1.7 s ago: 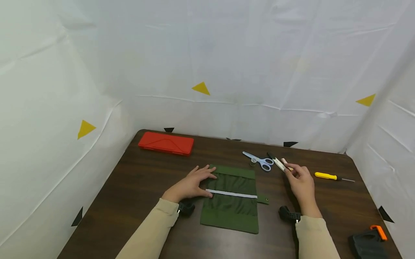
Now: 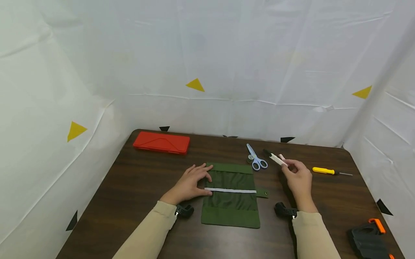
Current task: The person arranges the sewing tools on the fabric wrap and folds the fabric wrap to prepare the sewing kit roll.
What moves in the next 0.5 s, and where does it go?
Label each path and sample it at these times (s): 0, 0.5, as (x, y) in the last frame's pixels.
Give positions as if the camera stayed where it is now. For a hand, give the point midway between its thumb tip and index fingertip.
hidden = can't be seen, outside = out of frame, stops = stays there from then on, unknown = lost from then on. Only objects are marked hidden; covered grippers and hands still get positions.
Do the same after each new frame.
white thread snips with black blades: (276, 158) (285, 164)
right hand: (282, 161) (290, 154)

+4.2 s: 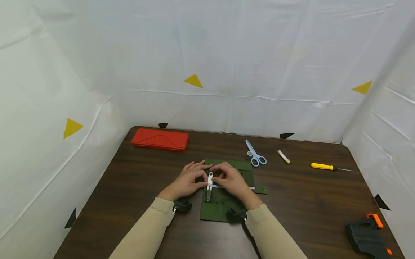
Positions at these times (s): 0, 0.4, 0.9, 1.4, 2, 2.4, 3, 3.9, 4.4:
small green thread spool: (249, 155) (249, 155) (249, 155) (249, 155) (249, 155) (249, 155) (250, 156) (250, 157) (258, 152)
left hand: (209, 182) (210, 178) (216, 179) (220, 184) stops
right hand: (213, 172) (212, 174) (214, 171) (237, 154) (255, 150) (250, 152) (248, 154) (248, 155) (256, 150)

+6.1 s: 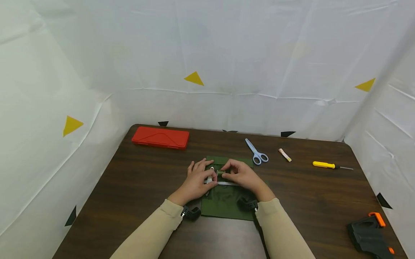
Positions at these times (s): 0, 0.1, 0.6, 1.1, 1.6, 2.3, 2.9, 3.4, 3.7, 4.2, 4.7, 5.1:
small green thread spool: (220, 173) (221, 173) (221, 177) (222, 178) (221, 179) (220, 183) (219, 182) (215, 179) stops
right hand: (223, 171) (223, 172) (222, 175) (221, 176) (221, 176) (220, 175) (221, 173) (229, 163) (251, 152) (264, 150) (258, 153) (258, 154)

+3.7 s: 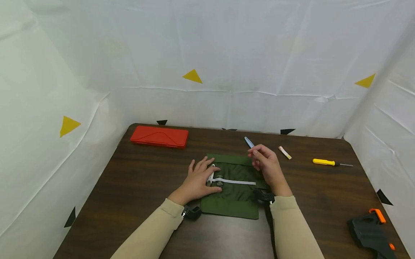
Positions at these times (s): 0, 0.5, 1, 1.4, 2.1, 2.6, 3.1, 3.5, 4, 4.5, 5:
light blue scissors: (252, 145) (252, 145) (256, 151) (256, 151) (262, 148) (265, 143) (256, 148) (246, 148) (238, 153) (237, 156) (236, 157)
right hand: (251, 150) (264, 148) (258, 151) (258, 153) (262, 149) (266, 144) (261, 144) (250, 143) (242, 147) (240, 149) (238, 151)

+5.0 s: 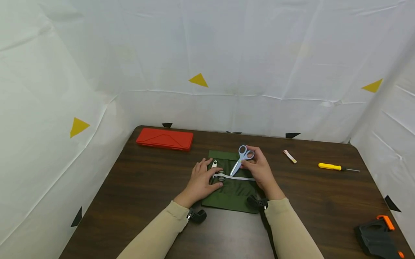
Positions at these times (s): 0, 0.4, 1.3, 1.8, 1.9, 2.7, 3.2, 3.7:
light blue scissors: (241, 160) (238, 162) (233, 166) (231, 171) stops
right hand: (243, 154) (241, 154) (238, 156) (236, 160) (235, 160) (235, 162) (236, 160) (241, 156)

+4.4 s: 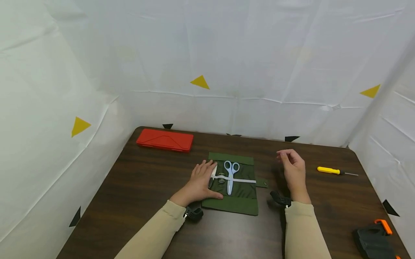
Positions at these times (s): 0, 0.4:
right hand: (278, 151) (295, 154)

